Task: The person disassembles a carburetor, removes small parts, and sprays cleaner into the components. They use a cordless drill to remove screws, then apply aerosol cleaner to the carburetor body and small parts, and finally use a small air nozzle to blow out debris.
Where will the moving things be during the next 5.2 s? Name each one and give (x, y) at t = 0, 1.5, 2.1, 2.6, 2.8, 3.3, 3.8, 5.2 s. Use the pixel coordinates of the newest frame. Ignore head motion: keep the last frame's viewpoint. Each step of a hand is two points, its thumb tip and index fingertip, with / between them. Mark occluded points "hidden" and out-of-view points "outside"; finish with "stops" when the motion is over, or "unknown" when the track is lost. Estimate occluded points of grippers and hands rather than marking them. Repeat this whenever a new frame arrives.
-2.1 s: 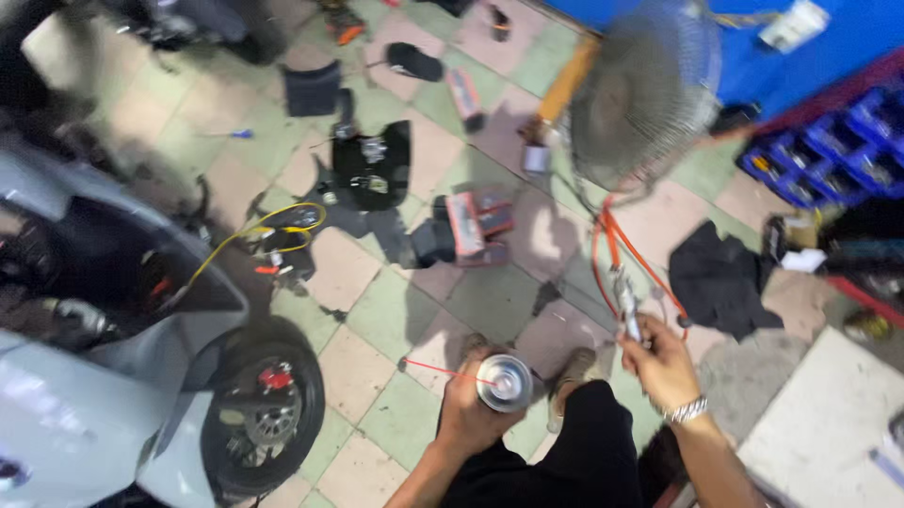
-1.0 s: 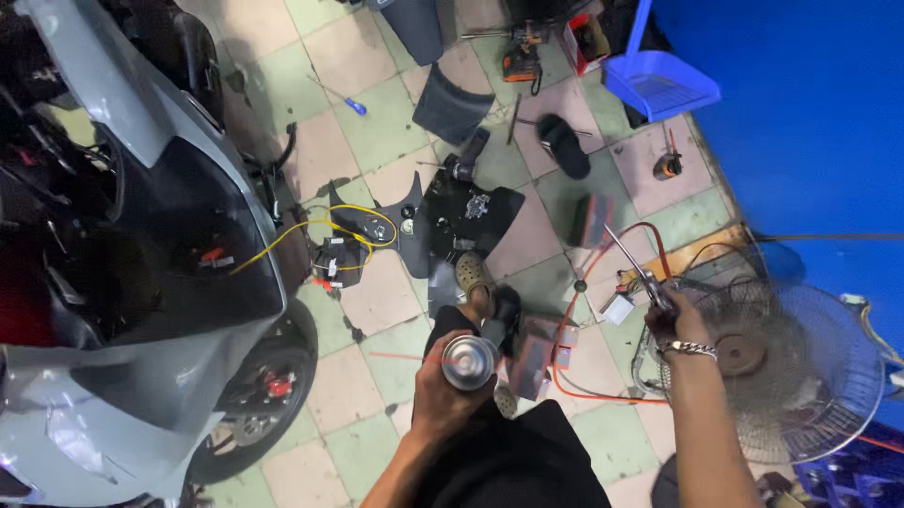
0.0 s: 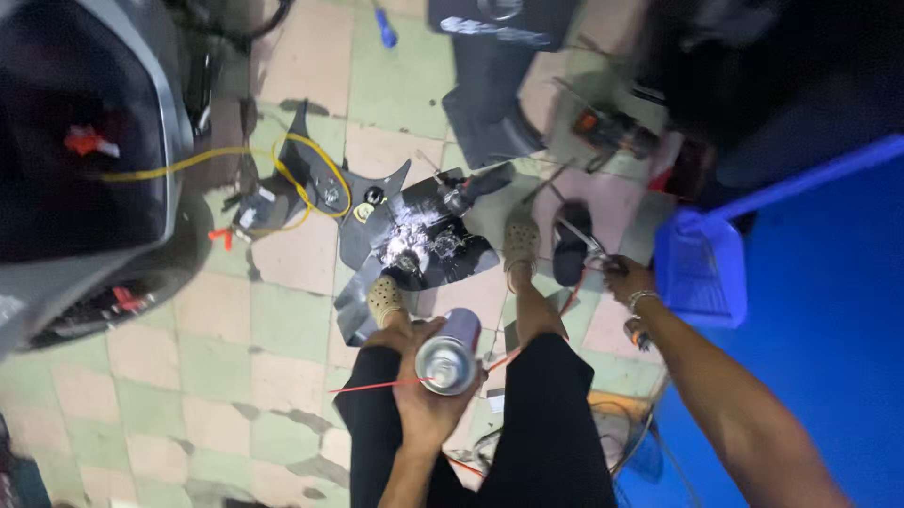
red aerosol cleaner can with straw: (449, 356) (459, 220) (444, 252) (430, 260) stops
metal air blow gun on red hose: (600, 258) (484, 207) stops
left hand: (483, 370)/(439, 321) (416, 254)/(385, 254) (403, 256)/(379, 257) (403, 251)/(379, 250) (403, 250)/(380, 248) (404, 248)/(382, 246) stops
right hand: (601, 258)/(600, 249) (451, 239)/(438, 209) (443, 258)/(426, 235) (430, 268)/(410, 254) stops

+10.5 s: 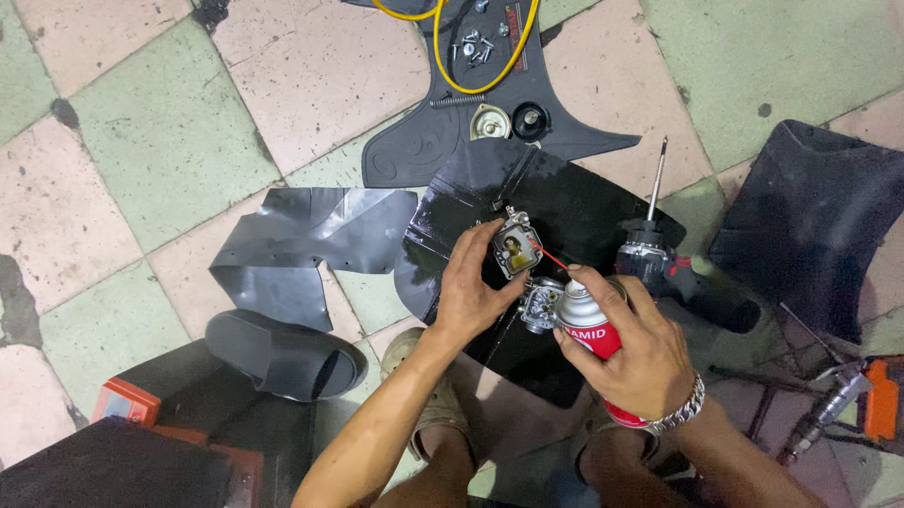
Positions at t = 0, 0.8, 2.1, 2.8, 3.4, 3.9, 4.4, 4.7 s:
red aerosol cleaner can with straw: (597, 339) (600, 337) (606, 335) (740, 163) (740, 175) stops
metal air blow gun on red hose: (849, 382) (849, 382) (849, 382) (849, 382) (849, 382) (849, 382) (856, 419) outside
metal carburetor float bowl: (516, 246) (516, 246) (511, 244) (475, 252) (466, 258) (482, 251) (708, 339) (802, 343)
left hand: (522, 274)/(499, 220) (522, 275)/(498, 222) (519, 271)/(491, 218) (482, 276)/(459, 230) (457, 298)/(474, 260) (468, 295)/(489, 242) (674, 373)/(719, 311) (788, 386)/(825, 308)
right hand: (562, 336)/(577, 267) (563, 333)/(580, 264) (570, 331)/(609, 251) (726, 177)/(815, 135) (625, 299)/(667, 260) (739, 360)/(806, 360) (833, 415)/(843, 418) outside/(884, 499)

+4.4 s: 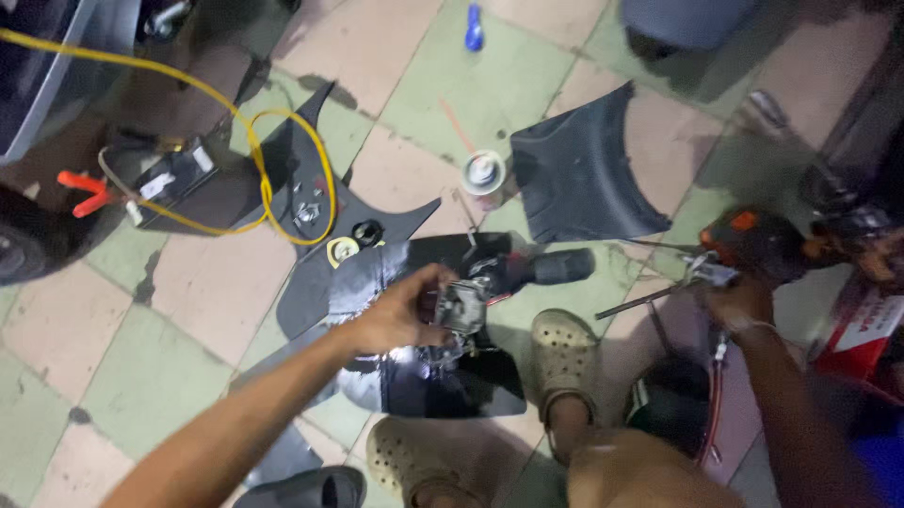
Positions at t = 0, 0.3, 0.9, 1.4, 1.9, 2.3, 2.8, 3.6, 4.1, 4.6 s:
metal air blow gun on red hose: (713, 272) (739, 334) (671, 295) (658, 291) (659, 284) (653, 287) (652, 285) (689, 315) (682, 313) (664, 305)
metal carburetor float bowl: (460, 306) (554, 264) (587, 238) (586, 238) (577, 240) (572, 242) (576, 242) (571, 242) (579, 241) (578, 249)
left hand: (450, 339)/(460, 285) (566, 295)/(553, 234) (584, 266)/(583, 210) (574, 269)/(578, 213) (567, 268)/(575, 214) (564, 268)/(568, 215) (568, 270)/(568, 217) (581, 272)/(567, 218) (590, 271)/(575, 217) (579, 278)/(574, 225)
right hand: (700, 279)/(715, 276) (738, 342)/(717, 324) (654, 282)/(642, 298) (637, 278)/(630, 294) (635, 269)/(630, 291) (629, 273)/(626, 296) (627, 271)/(624, 292) (671, 299)/(652, 310) (664, 302)/(647, 310) (642, 290)/(637, 310)

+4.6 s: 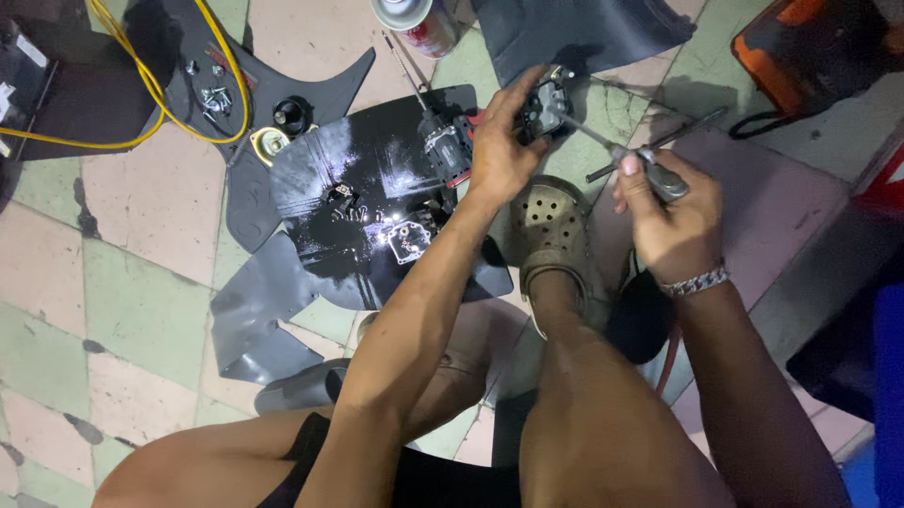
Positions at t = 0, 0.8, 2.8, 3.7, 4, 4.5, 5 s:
red aerosol cleaner can with straw: (415, 21) (415, 21) (414, 41) (486, 208) (486, 207) (477, 205) (475, 181)
metal air blow gun on red hose: (654, 172) (690, 163) (622, 150) stops
metal carburetor float bowl: (547, 103) (548, 111) (360, 154) (398, 104) (401, 104) (397, 98) (402, 88)
left hand: (551, 143)/(538, 67) (558, 162)/(535, 70) (397, 177)/(336, 130) (423, 134)/(369, 80) (426, 133)/(375, 78) (419, 134)/(374, 73) (421, 117)/(377, 58)
right hand: (625, 155)/(619, 182) (676, 155)/(678, 158) outside (450, 209)/(462, 117) (450, 205)/(464, 114) (442, 189)/(458, 102) (442, 166)/(464, 79)

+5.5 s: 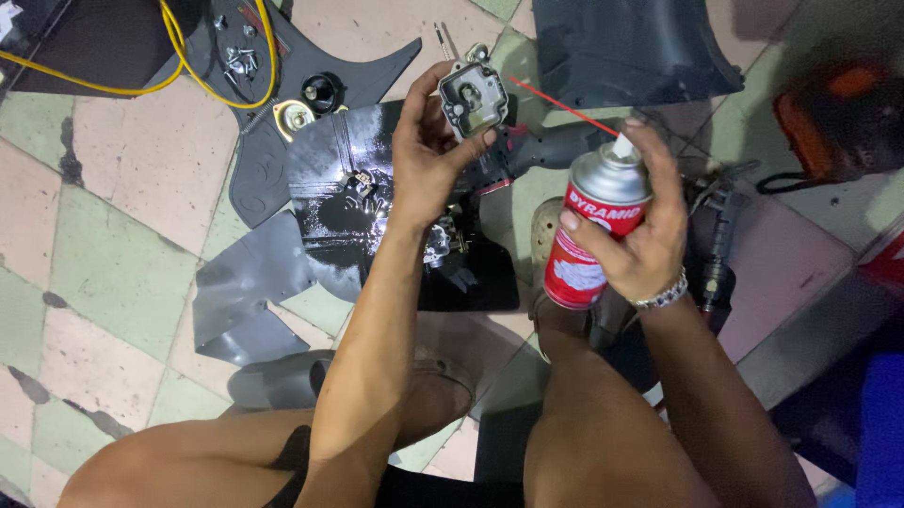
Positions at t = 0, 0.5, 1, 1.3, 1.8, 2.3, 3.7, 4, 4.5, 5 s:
red aerosol cleaner can with straw: (596, 226) (594, 241) (568, 226) (569, 225) (661, 153) (797, 57) (812, 82) stops
metal air blow gun on red hose: (725, 212) (725, 212) (725, 212) (725, 212) (725, 212) (725, 212) (762, 205) (801, 201) (776, 210) (733, 170)
metal carburetor float bowl: (473, 97) (479, 97) (485, 97) (490, 98) (488, 97) (517, 117) (574, 138) (557, 83) (536, 78) (524, 80)
left hand: (495, 139)/(453, 63) (501, 140)/(461, 61) (498, 137)/(470, 63) (499, 134)/(473, 63) (505, 131)/(470, 67) (523, 158)/(501, 89) (570, 180)/(571, 97) (504, 119)/(566, 73) (545, 116)/(525, 44) (523, 119)/(518, 41)
right hand: (569, 216)/(629, 134) (565, 234)/(624, 152) (532, 212)/(579, 131) (533, 207)/(579, 127) (630, 151)/(751, 79) (759, 70)/(897, 37) (701, 217)/(737, 209) (727, 211)/(723, 230) (704, 212)/(672, 214) (658, 148)/(634, 174)

